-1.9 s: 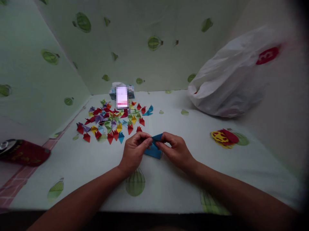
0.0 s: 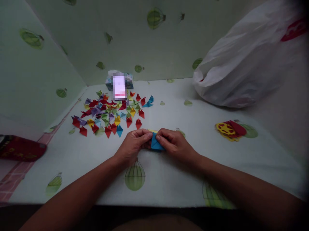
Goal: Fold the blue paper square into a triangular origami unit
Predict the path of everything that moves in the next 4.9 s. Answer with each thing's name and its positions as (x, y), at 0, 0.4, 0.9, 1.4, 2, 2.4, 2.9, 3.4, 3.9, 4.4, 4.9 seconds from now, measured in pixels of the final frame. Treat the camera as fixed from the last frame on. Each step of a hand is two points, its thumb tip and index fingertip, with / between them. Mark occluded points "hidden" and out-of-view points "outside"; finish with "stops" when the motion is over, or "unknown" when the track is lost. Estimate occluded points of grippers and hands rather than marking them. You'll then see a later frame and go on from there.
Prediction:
left hand: (155, 133)/(154, 138) (156, 134)/(153, 138) (154, 134)/(151, 138) (155, 134)/(153, 138) (155, 134)/(154, 139) (156, 137)/(154, 140) (155, 135)/(152, 134) (156, 138)/(154, 132) (155, 138)/(153, 137) (151, 139)/(153, 139) (150, 140)/(155, 142)
right hand: (157, 137)/(160, 145) (156, 138)/(162, 146) (154, 139)/(160, 146) (156, 140)/(159, 145) (158, 134)/(160, 138) (158, 131)/(160, 137) (158, 132)/(157, 136) (159, 131)/(162, 134) (159, 132)/(161, 136) (160, 131)/(157, 134) (158, 132)/(159, 139)

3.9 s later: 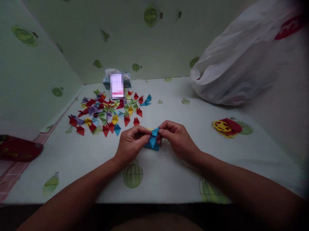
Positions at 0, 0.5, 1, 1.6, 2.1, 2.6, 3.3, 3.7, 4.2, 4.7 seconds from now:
folded blue origami paper: (154, 136) (153, 137) (153, 137) (155, 139) (155, 139) (152, 135) (150, 141) stops
left hand: (152, 136)/(151, 135) (149, 137)/(150, 137) (148, 138)/(153, 140) (151, 140)/(156, 142) (153, 133)/(150, 128) (149, 131)/(148, 127) (152, 132)/(151, 136) stops
right hand: (157, 130)/(159, 134) (157, 129)/(154, 132) (155, 130)/(157, 137) (153, 131)/(156, 141) (158, 129)/(160, 136) (155, 131)/(155, 132) (154, 137)/(157, 141) (154, 137)/(157, 142) (154, 137)/(156, 142) (154, 134)/(156, 142)

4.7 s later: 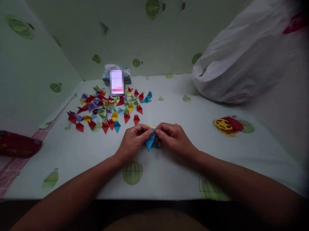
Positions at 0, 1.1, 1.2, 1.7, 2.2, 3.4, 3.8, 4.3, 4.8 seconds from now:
folded blue origami paper: (150, 141) (152, 134) (153, 134) (153, 133) (153, 135) (151, 135) (148, 130) (151, 130) (152, 131)
left hand: (155, 130)/(153, 134) (149, 124)/(150, 130) (152, 126)/(150, 133) (153, 130)/(151, 130) (152, 131)/(151, 131) (155, 129)/(151, 134) (147, 122)/(143, 129) (151, 126)/(148, 131) (153, 128)/(150, 135)
right hand: (154, 131)/(156, 139) (154, 128)/(156, 134) (154, 128)/(156, 134) (155, 128)/(156, 133) (154, 127)/(155, 136) (153, 130)/(157, 138) (152, 129)/(155, 135) stops

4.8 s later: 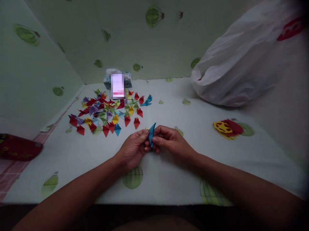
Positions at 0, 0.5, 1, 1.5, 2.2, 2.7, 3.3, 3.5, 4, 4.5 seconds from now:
folded blue origami paper: (152, 135) (152, 135) (157, 136) (155, 136) (155, 136) (157, 139) (158, 139) (157, 141) stops
left hand: (153, 131)/(150, 138) (151, 131)/(147, 135) (153, 135)/(150, 136) (156, 136)/(149, 137) (152, 140)/(155, 135) (152, 141)/(152, 145) (152, 133)/(154, 130) (153, 134)/(155, 135) (154, 134)/(154, 138) (157, 136)/(155, 139)
right hand: (150, 139)/(155, 141) (152, 139)/(153, 141) (155, 138)/(156, 141) (159, 136)/(157, 140) (162, 138)/(159, 139) (164, 140)/(161, 139) (165, 137)/(157, 138) (159, 137)/(154, 141) (157, 139)/(153, 138) (157, 138)/(153, 137)

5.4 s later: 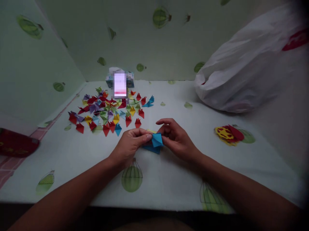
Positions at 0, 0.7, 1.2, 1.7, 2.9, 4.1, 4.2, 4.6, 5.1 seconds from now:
folded blue origami paper: (157, 140) (155, 129) (156, 131) (157, 133) (154, 143) stops
left hand: (155, 135)/(153, 136) (151, 131)/(147, 130) (153, 133)/(148, 134) (155, 136)/(150, 136) (154, 140)/(153, 139) stops
right hand: (159, 138)/(156, 125) (157, 133)/(162, 127) (160, 129)/(159, 131) (159, 133)/(160, 134) (157, 142)/(159, 145) stops

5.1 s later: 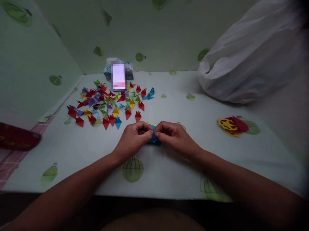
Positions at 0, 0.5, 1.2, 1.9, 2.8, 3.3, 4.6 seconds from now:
right hand: (155, 134)/(158, 138) (151, 140)/(149, 138) (154, 135)/(154, 137) (156, 132)/(160, 137) (157, 132)/(159, 134) (158, 128)/(159, 132) (157, 129)/(161, 135)

